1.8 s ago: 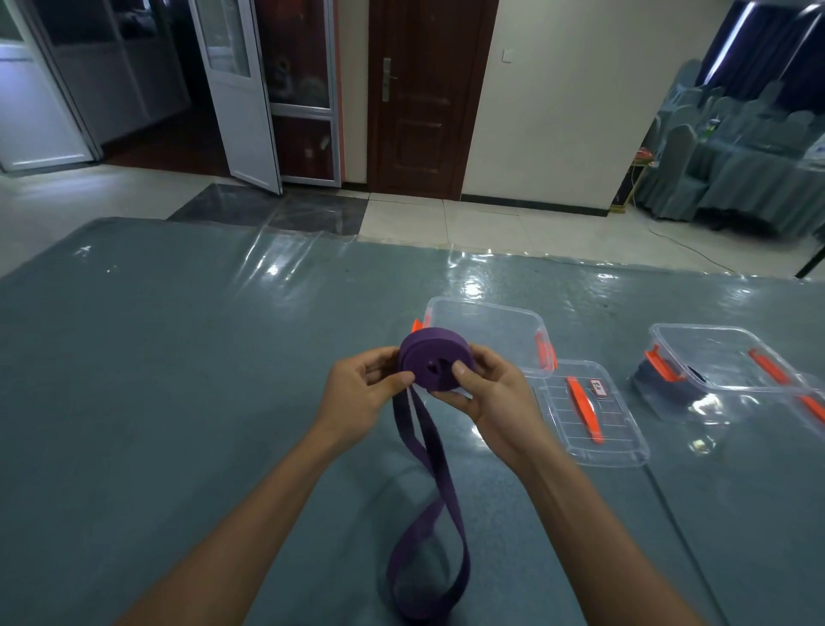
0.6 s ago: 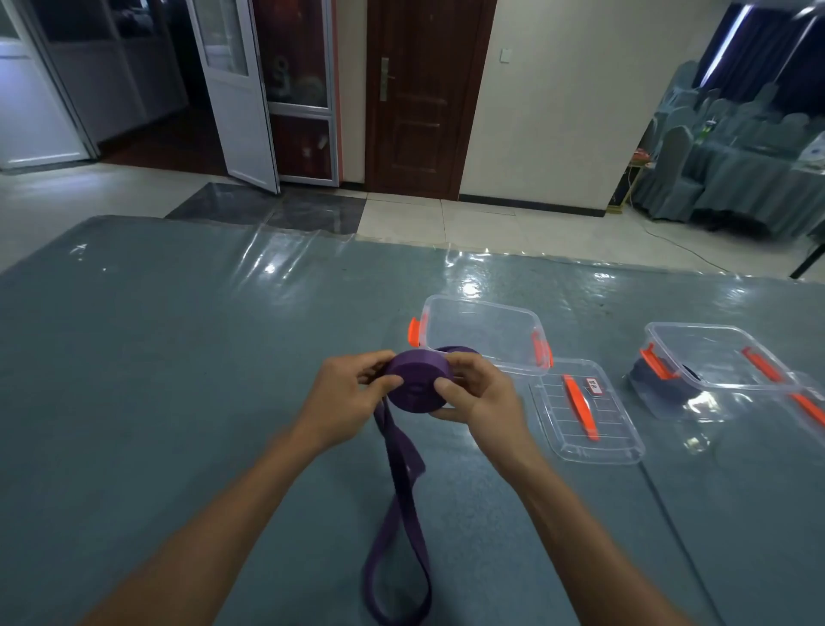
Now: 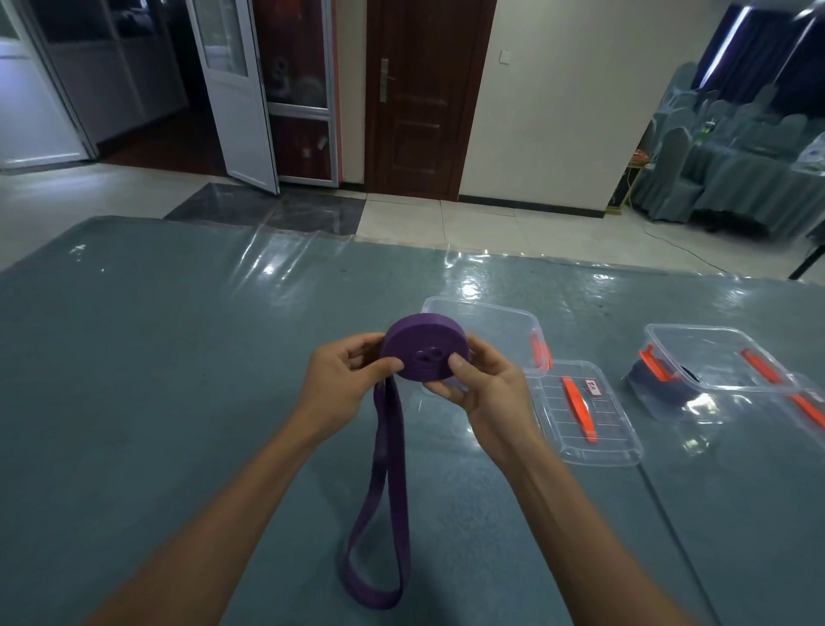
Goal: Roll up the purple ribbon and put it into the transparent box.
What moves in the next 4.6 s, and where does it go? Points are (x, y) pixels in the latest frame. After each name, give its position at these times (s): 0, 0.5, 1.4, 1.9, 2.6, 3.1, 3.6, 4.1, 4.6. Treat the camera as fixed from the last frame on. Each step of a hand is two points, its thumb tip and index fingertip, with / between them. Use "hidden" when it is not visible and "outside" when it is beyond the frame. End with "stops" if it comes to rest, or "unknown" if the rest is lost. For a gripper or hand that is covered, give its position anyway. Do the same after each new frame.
purple ribbon: (424, 348) (424, 369) (431, 355) (430, 360) (431, 294) (422, 303) (409, 289) (410, 334) (408, 394)
left hand: (399, 363)/(397, 338) (409, 369)/(412, 345) (404, 370)/(403, 346) (405, 370)/(408, 345) (400, 303)/(401, 270) (393, 311)/(392, 278) (383, 299)/(380, 272) (388, 334)/(390, 312) (396, 389)/(402, 376)
right hand: (446, 364)/(444, 339) (437, 372)/(428, 347) (450, 368)/(448, 343) (447, 374)/(445, 349) (391, 479)/(379, 444) (459, 424)/(462, 404) (486, 428)/(478, 429) (435, 431)/(445, 403) (408, 397)/(402, 374)

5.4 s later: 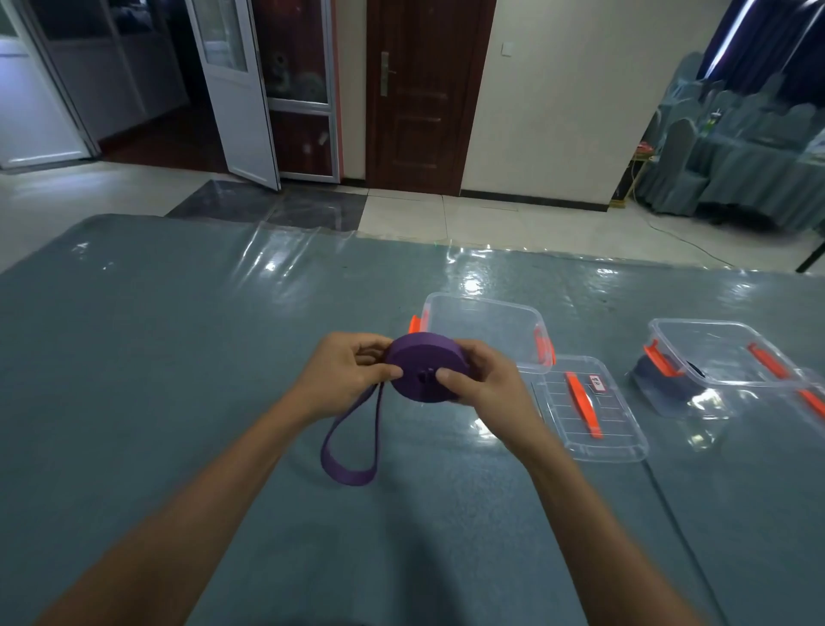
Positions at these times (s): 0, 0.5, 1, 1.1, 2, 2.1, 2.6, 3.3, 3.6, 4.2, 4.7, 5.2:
purple ribbon: (425, 368) (430, 362) (420, 377) (422, 379) (425, 376) (430, 374) (463, 360) (489, 346) (485, 329) (476, 335) (472, 355) (469, 352)
left hand: (397, 374)/(402, 352) (407, 364)/(409, 337) (399, 372)/(407, 357) (405, 374)/(414, 357) (408, 368)/(417, 353) (416, 367)/(426, 348) (437, 356)/(440, 334) (469, 326)/(466, 314) (456, 313)/(463, 316) (455, 332)/(462, 336) (454, 351)/(458, 356) (453, 353)/(451, 361)
right hand: (439, 373)/(442, 349) (452, 359)/(447, 338) (423, 374)/(424, 342) (426, 371)/(424, 351) (447, 382)/(430, 341) (456, 377)/(439, 337) (486, 369)/(489, 327) (506, 352)/(509, 310) (501, 346)/(509, 309) (491, 347)/(488, 327) (486, 366)/(486, 352) (489, 358)/(482, 344)

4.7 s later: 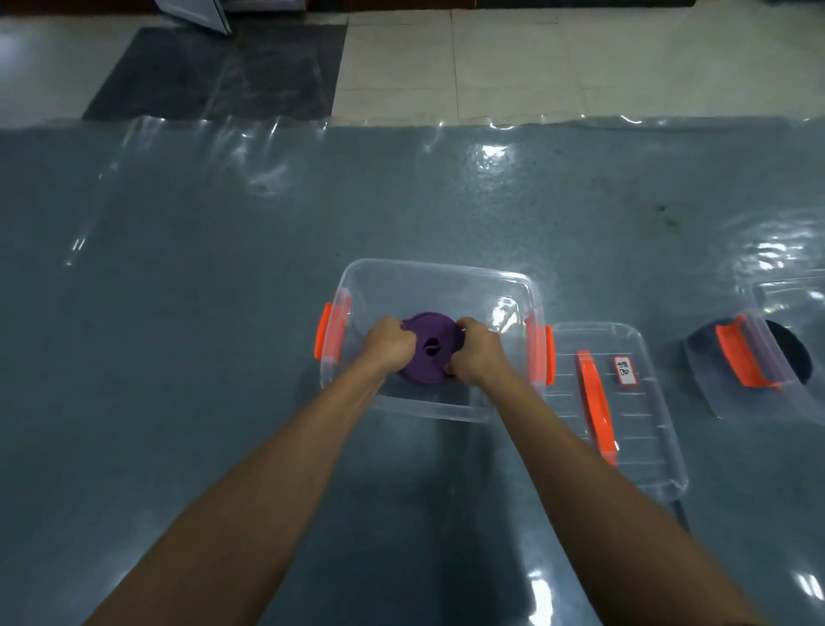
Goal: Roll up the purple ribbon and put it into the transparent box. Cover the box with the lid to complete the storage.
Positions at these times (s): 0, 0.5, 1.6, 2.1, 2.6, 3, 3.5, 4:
clear lid with orange handle: (601, 407) (601, 407) (601, 407) (594, 409) (595, 411) (645, 441) (568, 338) (440, 312)
left hand: (404, 342)/(412, 345) (400, 347)/(403, 351) (524, 335)/(524, 323) (585, 487)/(587, 456) (581, 494)/(584, 464) (632, 417)/(657, 368) (481, 331)/(492, 283) (367, 344)/(348, 306)
right hand: (450, 365)/(453, 337) (454, 355)/(446, 329) (570, 342)/(565, 321) (673, 485)/(675, 488) (670, 483)/(675, 479) (757, 512)/(770, 489) (692, 434)/(721, 407) (533, 358)/(536, 348)

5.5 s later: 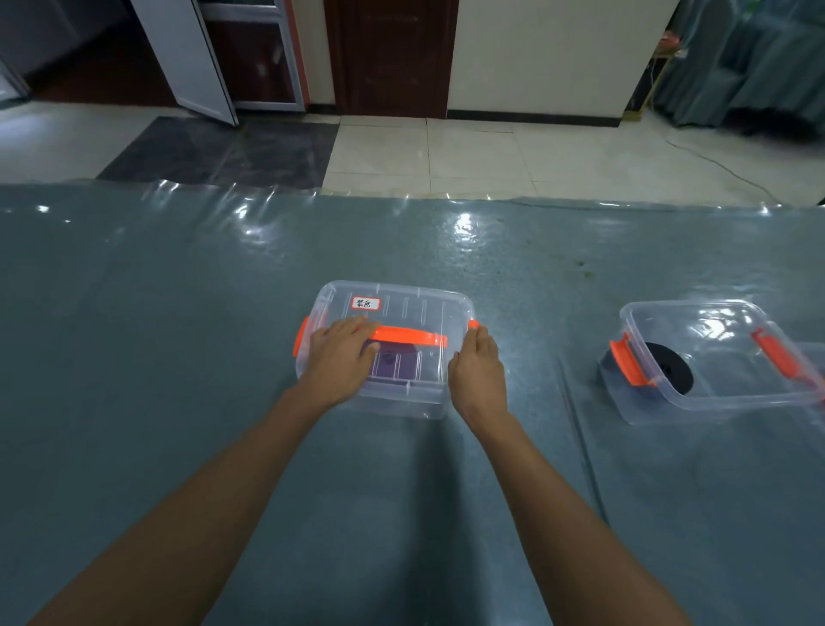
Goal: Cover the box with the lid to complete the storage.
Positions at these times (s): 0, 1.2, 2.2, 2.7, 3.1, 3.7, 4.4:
left hand: (373, 343)/(376, 322) (319, 338)/(307, 303) (315, 322)/(319, 305) (349, 353)/(348, 329) (507, 426)/(500, 402) outside outside
right hand: (465, 361)/(477, 330) (414, 346)/(432, 322) (415, 347)/(431, 321) (414, 356)/(425, 331) (550, 477)/(545, 446) outside outside

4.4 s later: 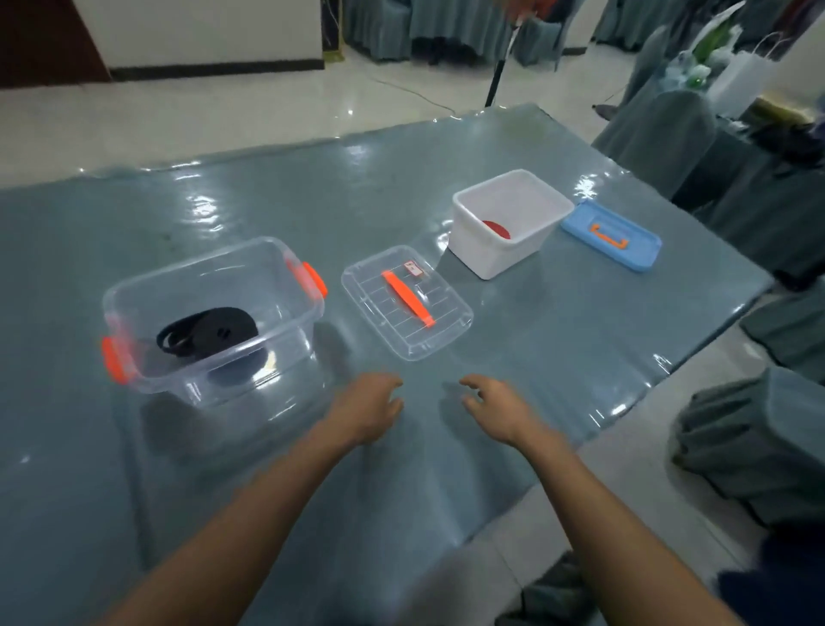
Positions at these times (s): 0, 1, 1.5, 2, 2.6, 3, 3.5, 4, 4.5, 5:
clear lid with orange handle: (407, 299) (412, 297) (424, 287) (353, 269) (222, 298) (219, 309) (221, 309) (217, 308) (219, 303) (222, 301)
left hand: (399, 397)/(399, 377) (426, 347)/(411, 340) (395, 291)/(390, 276) (289, 230)/(267, 208) (121, 326)/(115, 325) (203, 309)/(189, 294) (212, 306)/(194, 287) (194, 306)/(184, 292) (130, 335)/(104, 325) (123, 339)/(103, 319)
right hand: (465, 402)/(463, 388) (453, 309)/(451, 308) (474, 285)/(467, 284) (408, 238)/(397, 224) (287, 271)/(280, 256) (284, 272)/(284, 261) (285, 272)/(294, 264) (288, 278)/(279, 251) (214, 306)/(212, 274) (221, 305)/(213, 277)

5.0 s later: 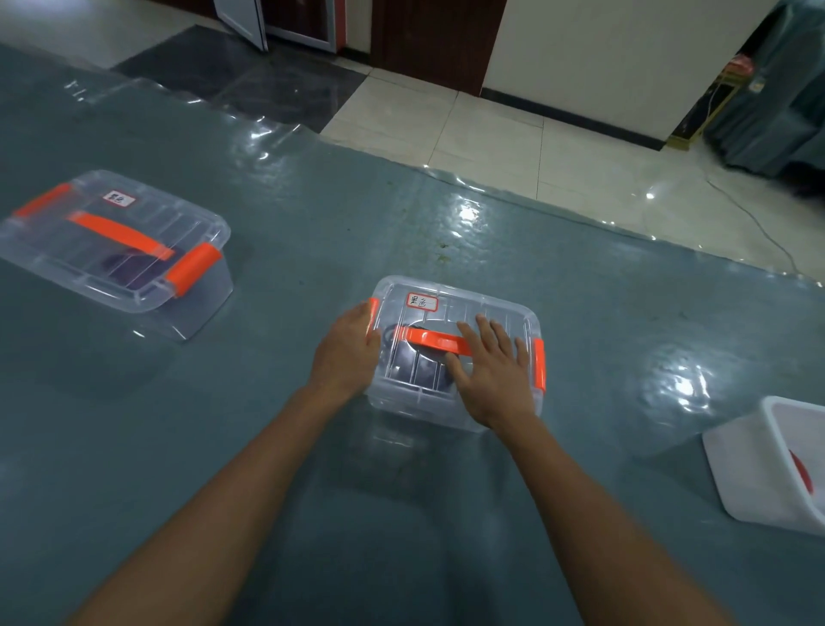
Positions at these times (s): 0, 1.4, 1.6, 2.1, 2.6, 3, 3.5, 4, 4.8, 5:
clear lid with orange handle: (454, 345) (557, 376) stops
blue lid with orange handle: outside outside outside outside outside outside outside (778, 455) stops
left hand: (373, 328)/(373, 302) outside outside outside outside outside outside (823, 493)/(783, 458) (804, 470)/(762, 436) (802, 468)/(776, 443)
right hand: (454, 353)/(464, 322) outside outside outside outside outside outside outside outside outside

